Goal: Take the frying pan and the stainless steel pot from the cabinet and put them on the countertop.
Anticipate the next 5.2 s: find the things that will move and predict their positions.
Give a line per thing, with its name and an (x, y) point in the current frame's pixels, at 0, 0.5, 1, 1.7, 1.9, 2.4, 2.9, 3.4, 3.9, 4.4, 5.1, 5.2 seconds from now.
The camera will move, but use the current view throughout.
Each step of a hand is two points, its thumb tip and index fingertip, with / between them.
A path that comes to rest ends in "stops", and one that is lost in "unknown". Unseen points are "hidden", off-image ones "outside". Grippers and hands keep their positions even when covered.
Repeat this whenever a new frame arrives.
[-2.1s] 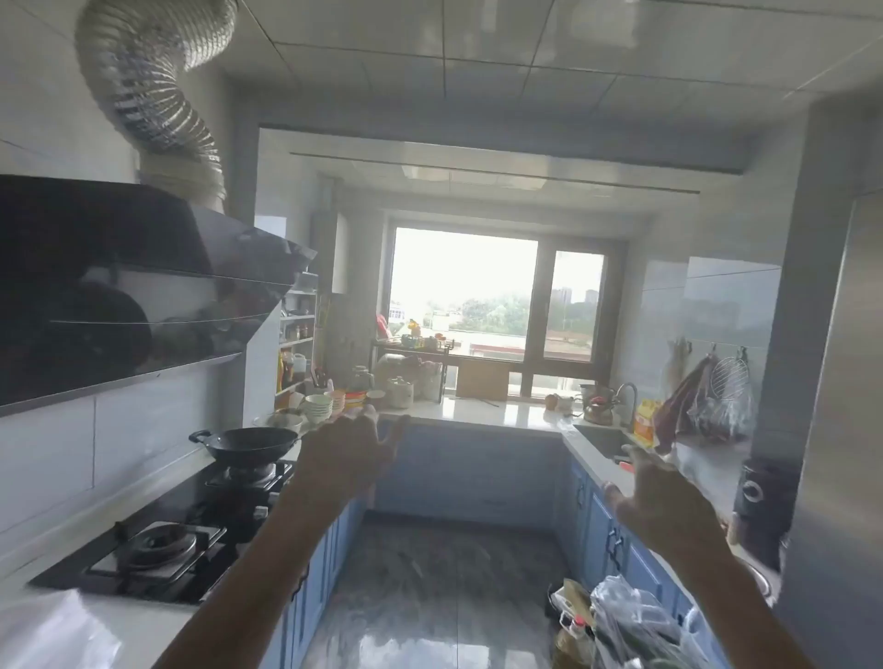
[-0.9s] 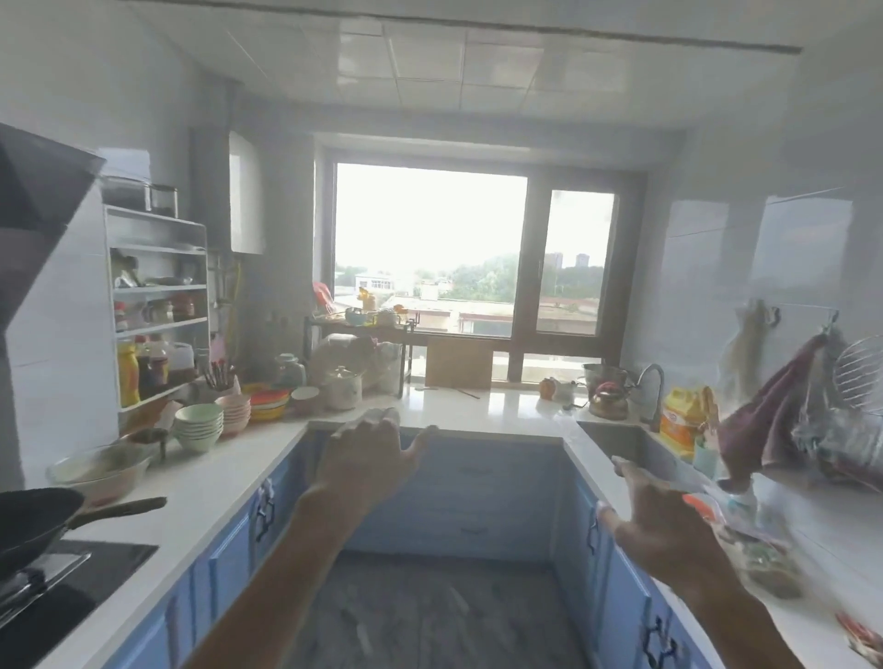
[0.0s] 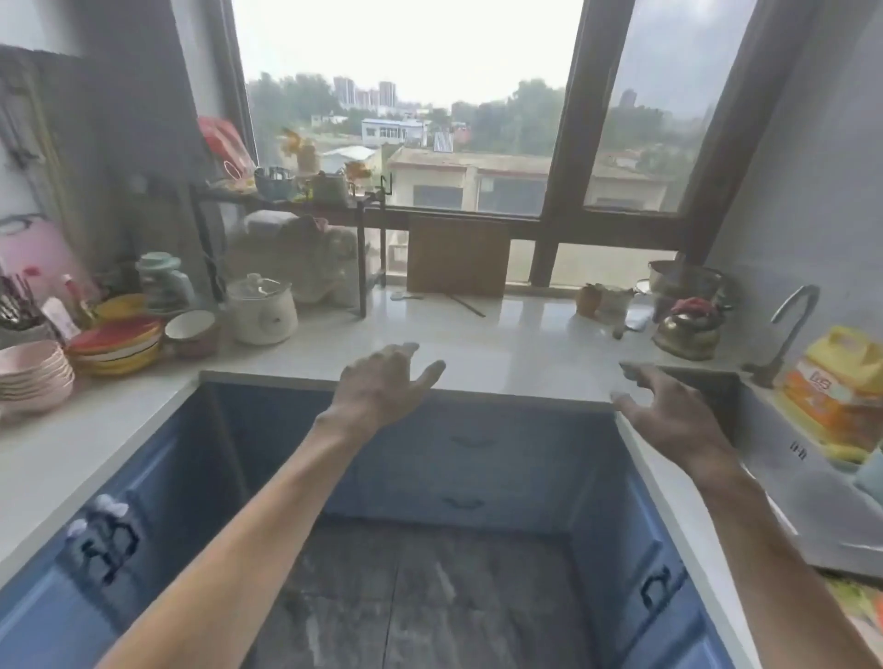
blue drawer with wire rack: (472, 441) (472, 441) (468, 439) (472, 449) (471, 455) (476, 516) (474, 553) (474, 553) (484, 544) stops
left hand: (442, 357)/(417, 336) (465, 415)/(461, 413) (464, 442)/(463, 442) (466, 451)/(468, 455) (466, 458)/(469, 463) (471, 525)/(472, 531) (468, 567)/(471, 571) (468, 568)/(471, 570) (467, 598)/(465, 577) (460, 453)/(462, 442) (453, 495)/(455, 459) (452, 498)/(455, 458)
right hand: (612, 396)/(618, 367) (512, 432)/(509, 428) (478, 444)/(476, 441) (481, 455)/(477, 455) (482, 464)/(479, 464) (484, 528)/(482, 530) (486, 570)/(484, 570) (483, 577)/(481, 567) (492, 611)/(491, 578) (561, 466)/(560, 456) (524, 511)/(524, 501) (526, 509)/(525, 500)

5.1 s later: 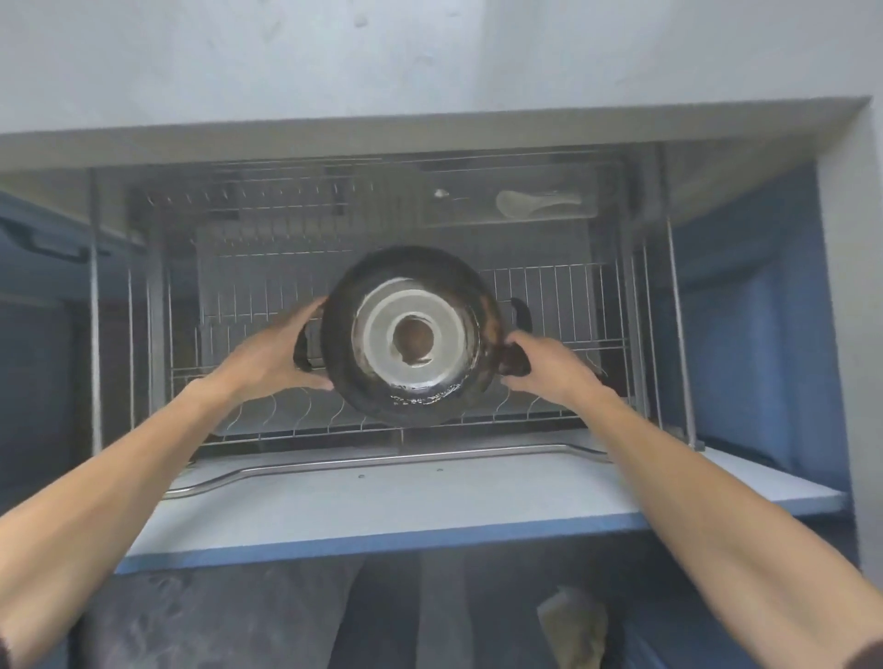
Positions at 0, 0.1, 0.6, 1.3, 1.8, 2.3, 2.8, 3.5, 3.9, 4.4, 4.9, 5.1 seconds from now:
black frying pan: (411, 337) (412, 339) (382, 369) outside outside outside stops
stainless steel pot with black handles: (417, 316) (417, 316) (417, 316) (417, 316) (417, 316) (417, 316) (416, 337) (429, 344) (505, 369) outside outside outside
left hand: (341, 391)/(339, 294) (339, 397)/(337, 297) (241, 421)/(238, 291) outside outside (186, 337)/(207, 311) (286, 372)/(311, 345) (286, 374)/(299, 343) (38, 273)/(63, 169) outside outside outside
right hand: (502, 381)/(502, 350) (506, 381)/(505, 351) (527, 408)/(519, 378) outside outside (486, 261)/(476, 249) (518, 335)/(508, 312) (542, 345)/(532, 326) outside/(797, 343) outside outside outside

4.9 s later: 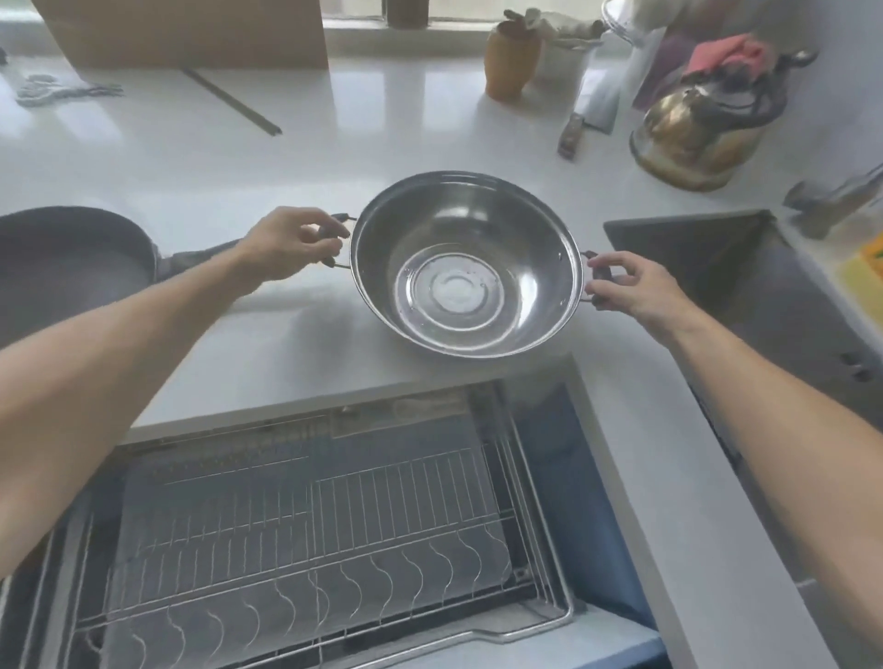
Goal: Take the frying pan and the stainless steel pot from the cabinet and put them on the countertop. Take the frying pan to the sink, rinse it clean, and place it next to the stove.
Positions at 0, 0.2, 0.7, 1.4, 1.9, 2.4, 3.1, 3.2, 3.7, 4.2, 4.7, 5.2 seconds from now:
blue drawer with wire rack: (373, 628) (373, 628) (373, 628) (373, 628) (322, 657) (317, 616) (305, 472) (303, 459) (298, 446) outside hidden hidden
black frying pan: (62, 269) (62, 269) (62, 269) (62, 269) (62, 269) (62, 269) (62, 269) (62, 269) (62, 269) (62, 269) (62, 269) (36, 307)
left hand: (339, 245)/(350, 241) (340, 235)/(351, 233) (299, 376)/(312, 347) outside outside outside (283, 494)/(281, 496) (283, 476)/(283, 478) (284, 453)/(282, 456) outside outside outside
right hand: (590, 289)/(589, 270) (589, 285)/(590, 267) (589, 462)/(581, 427) outside outside outside (304, 489)/(307, 490) (301, 473)/(304, 476) (303, 452)/(304, 454) (167, 491)/(194, 453) (144, 274)/(138, 240) (150, 271)/(146, 242)

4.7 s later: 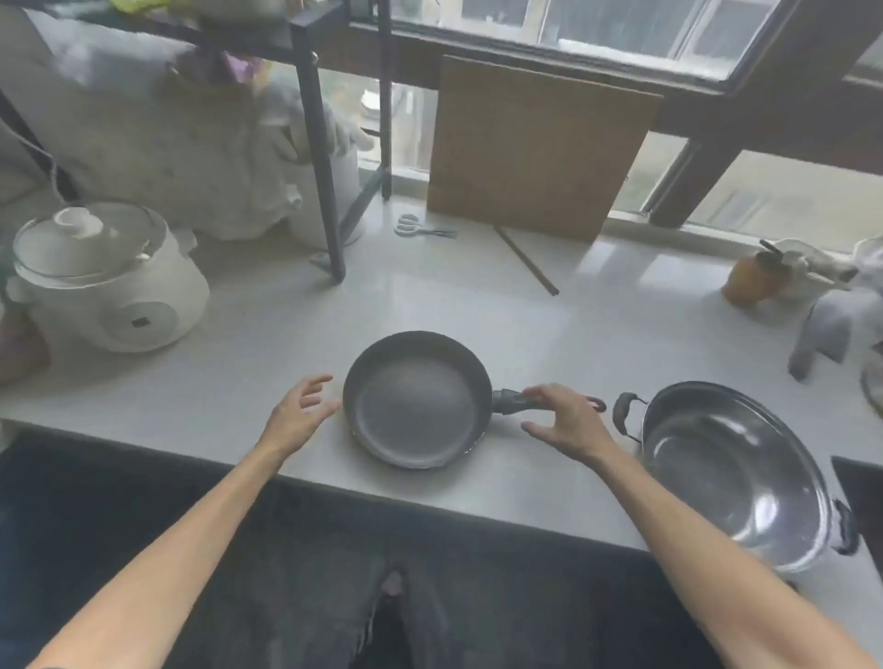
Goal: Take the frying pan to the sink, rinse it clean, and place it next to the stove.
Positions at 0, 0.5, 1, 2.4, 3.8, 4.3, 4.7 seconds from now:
black frying pan: (418, 400) (413, 398) (470, 319) outside (857, 609) outside outside
left hand: (343, 404)/(339, 381) (346, 393)/(353, 373) (398, 280)/(412, 261) (875, 531)/outside outside outside outside
right hand: (526, 430)/(522, 403) (503, 412)/(499, 387) (585, 370)/(587, 337) outside outside outside outside

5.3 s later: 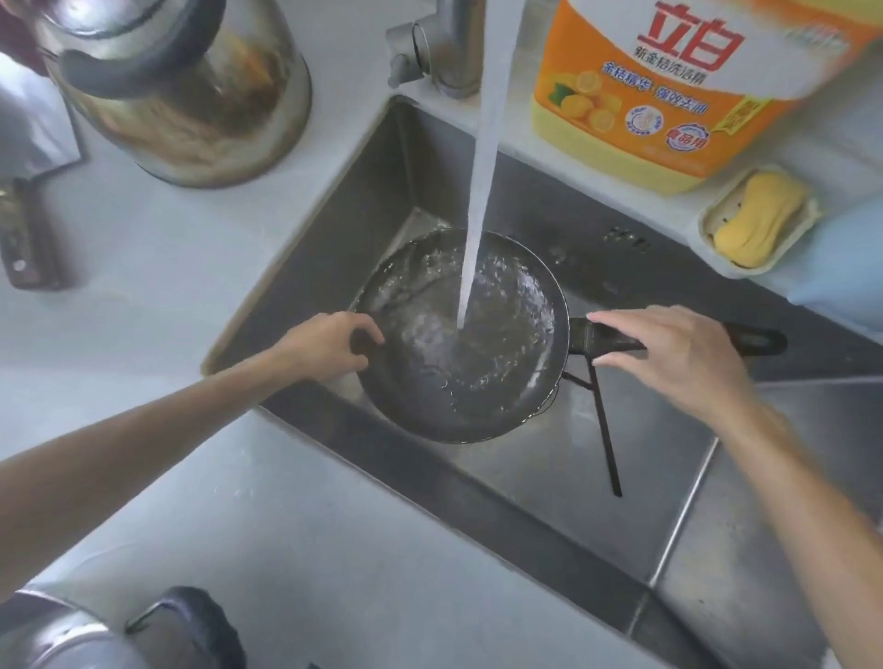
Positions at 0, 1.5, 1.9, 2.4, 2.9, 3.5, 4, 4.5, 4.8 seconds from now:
black frying pan: (461, 335) (434, 334) (489, 283) (516, 303) (501, 318) (485, 319) (502, 331) (478, 318) (457, 295)
left hand: (363, 361)/(383, 345) (330, 316)/(353, 312) (374, 308)/(387, 293) (373, 294)/(384, 283) (416, 321)/(414, 251) (391, 356)/(375, 261) (430, 373)/(441, 235) (372, 344)/(393, 277) (350, 340)/(355, 230)
right hand: (596, 359)/(592, 314) (562, 371)/(552, 334) (618, 353)/(636, 306) (622, 361)/(642, 330) (617, 383)/(620, 334) (598, 343)/(593, 300) (570, 387)/(588, 355) (609, 329)/(599, 285) (580, 354)/(587, 318)

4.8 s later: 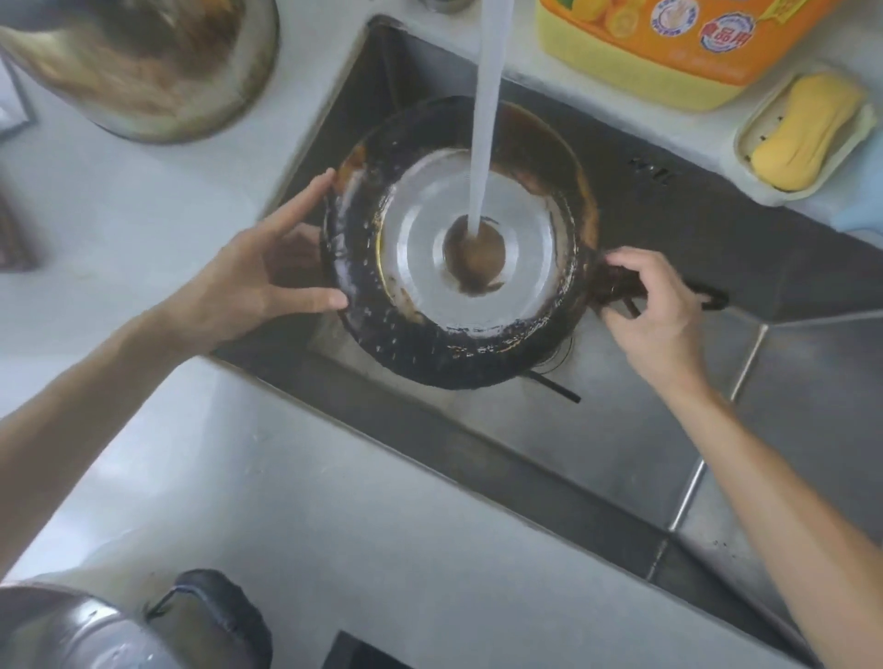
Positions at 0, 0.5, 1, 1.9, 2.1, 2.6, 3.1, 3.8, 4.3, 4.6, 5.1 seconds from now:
black frying pan: (462, 246) (527, 236) (483, 290) (480, 307) (481, 309) (480, 304) (477, 304) (544, 262) (588, 233) (683, 372) hidden
left hand: (348, 303)/(342, 177) (393, 271)/(392, 237) (394, 304)/(400, 226) (406, 194)/(390, 147) (354, 16)/outside outside (403, 299)/(410, 284) (399, 240)/(416, 236) (387, 249)/(408, 234) (447, 307)/(520, 309) unknown
right hand: (598, 303)/(605, 263) (628, 313)/(630, 299) (582, 354)/(586, 315) (571, 354)/(574, 319) (569, 356)/(574, 321) (565, 352)/(568, 318) (564, 354)/(572, 319) (648, 342)/(678, 325) (759, 341)/(799, 302) outside unknown

